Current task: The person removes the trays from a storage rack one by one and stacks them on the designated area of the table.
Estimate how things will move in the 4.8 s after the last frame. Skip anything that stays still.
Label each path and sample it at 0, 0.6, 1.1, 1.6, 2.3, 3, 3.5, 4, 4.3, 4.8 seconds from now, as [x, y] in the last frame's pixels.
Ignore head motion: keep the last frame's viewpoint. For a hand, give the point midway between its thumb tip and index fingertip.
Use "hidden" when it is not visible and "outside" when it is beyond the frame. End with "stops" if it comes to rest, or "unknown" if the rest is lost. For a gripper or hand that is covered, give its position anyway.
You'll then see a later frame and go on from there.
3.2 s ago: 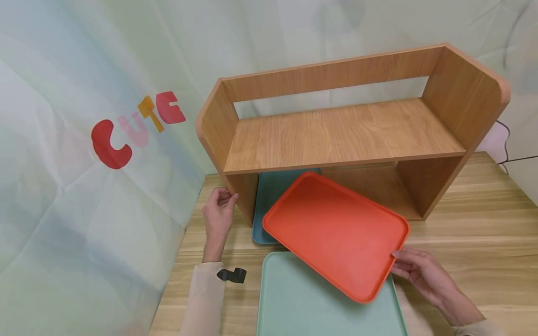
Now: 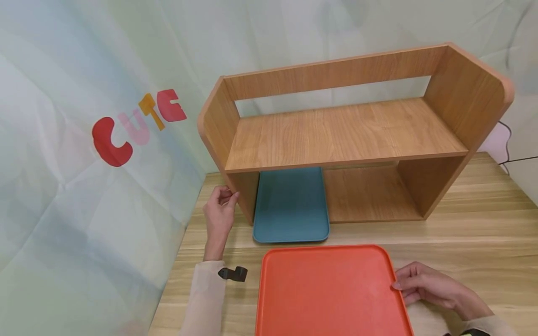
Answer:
right hand: [383, 287] [386, 290] [384, 291] [383, 290] [375, 235] [348, 226] [325, 226] [316, 228] stops

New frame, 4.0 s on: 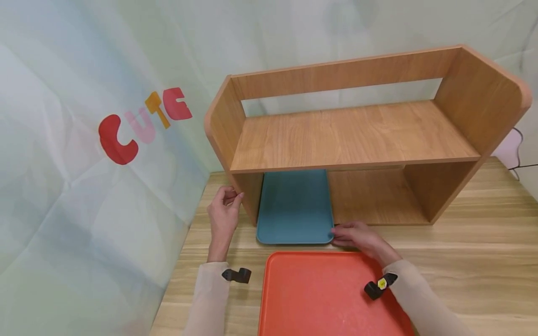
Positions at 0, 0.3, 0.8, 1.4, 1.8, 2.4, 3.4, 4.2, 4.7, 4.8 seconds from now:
blue plastic tray: [295, 201] [295, 201] [296, 201] [300, 201] [309, 203] [320, 214] [325, 251] [330, 282] [335, 291] [335, 292]
right hand: [321, 230] [320, 230] [322, 227] [331, 223] [342, 223] [361, 231] [375, 239] [372, 245] stops

